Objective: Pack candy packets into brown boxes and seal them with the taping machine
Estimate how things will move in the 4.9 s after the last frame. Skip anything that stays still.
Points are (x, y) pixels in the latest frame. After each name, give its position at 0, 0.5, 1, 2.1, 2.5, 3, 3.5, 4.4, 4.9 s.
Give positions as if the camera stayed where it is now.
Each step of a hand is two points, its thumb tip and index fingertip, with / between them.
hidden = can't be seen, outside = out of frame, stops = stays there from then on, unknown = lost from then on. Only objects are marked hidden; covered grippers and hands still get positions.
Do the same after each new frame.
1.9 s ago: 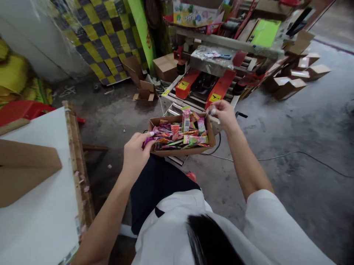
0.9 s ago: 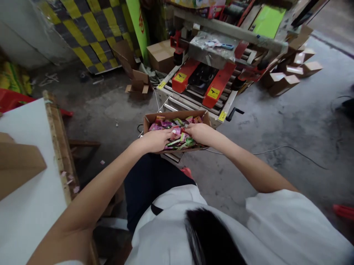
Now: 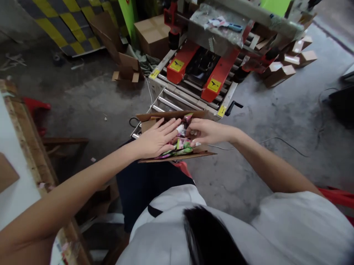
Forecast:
brown cardboard box of candy: (174, 136) (172, 133) (173, 133) (175, 134) (182, 104) (187, 91) (188, 81) hidden hidden
brown cardboard box of candy: hidden hidden hidden hidden hidden hidden outside outside (103, 155)
left hand: (173, 146)/(181, 129) (175, 135)/(181, 126) (174, 152)/(176, 133) (162, 156)/(162, 125) (175, 121)/(165, 106) (154, 129)/(147, 117) outside unknown
right hand: (190, 144)/(188, 135) (190, 147)/(184, 135) (189, 140)/(187, 133) (175, 140)/(170, 127) (168, 121)/(169, 104) (178, 116)/(179, 90) (161, 148)/(158, 136) (46, 218)/(42, 217) unknown

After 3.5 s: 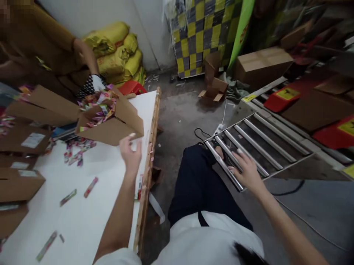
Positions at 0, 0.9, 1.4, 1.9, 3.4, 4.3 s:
brown cardboard box of candy: (106, 124) (121, 160) (223, 141) (258, 151) (258, 150) (261, 148)
right hand: (233, 164)/(234, 151) (156, 161)/(148, 159) unknown

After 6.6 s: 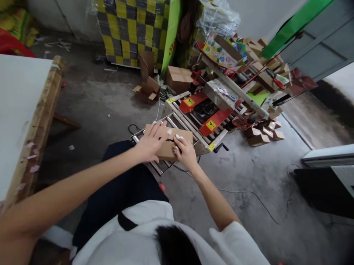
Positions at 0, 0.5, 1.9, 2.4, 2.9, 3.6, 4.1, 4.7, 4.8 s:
brown cardboard box of candy: hidden hidden outside outside hidden (157, 130) (164, 133) (172, 137) (171, 136)
pink candy packet: hidden hidden hidden hidden outside outside (110, 201) hidden hidden
left hand: (158, 161)/(170, 135) (167, 156)/(171, 131) outside outside unknown
right hand: (175, 146)/(172, 138) (183, 138)/(186, 135) (171, 172)/(170, 167) (144, 180)/(139, 177) (19, 177)/(13, 185) (179, 142)/(170, 146) unknown

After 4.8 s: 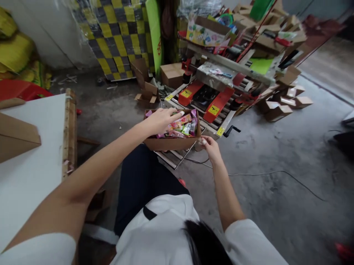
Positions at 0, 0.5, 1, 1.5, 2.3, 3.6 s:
brown cardboard box of candy: (173, 129) (173, 127) (168, 129) (170, 127) (170, 129) (186, 117)
left hand: (172, 124)/(180, 114) (163, 135)/(171, 118) (173, 141)/(178, 131) (169, 130)/(169, 126) (170, 128)/(171, 127) (177, 129)/(176, 117)
right hand: (201, 138)/(201, 138) (191, 125)/(187, 116) (186, 153)/(173, 130) (179, 137)/(178, 128) (174, 125)/(175, 128) (172, 130)/(177, 116)

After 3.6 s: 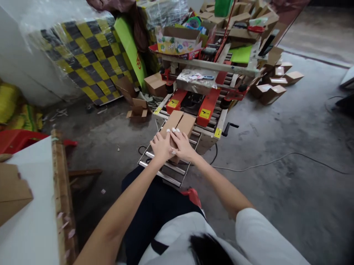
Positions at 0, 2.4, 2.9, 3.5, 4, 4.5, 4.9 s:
brown cardboard box of candy: hidden hidden (159, 162) (176, 157) (171, 154) stops

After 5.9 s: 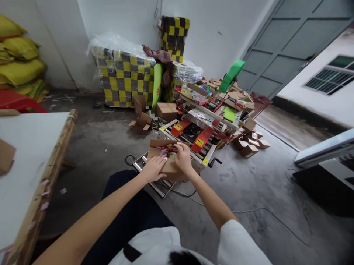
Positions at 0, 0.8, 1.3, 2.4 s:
brown cardboard box of candy: (168, 160) (167, 161) (178, 146) (183, 137)
left hand: (165, 176)/(168, 160) (156, 176)/(164, 151) (183, 157)/(174, 141) (191, 145)/(181, 132)
right hand: (175, 151)/(174, 143) (170, 166)/(169, 156) (190, 167)/(190, 160) (188, 211)/(186, 203)

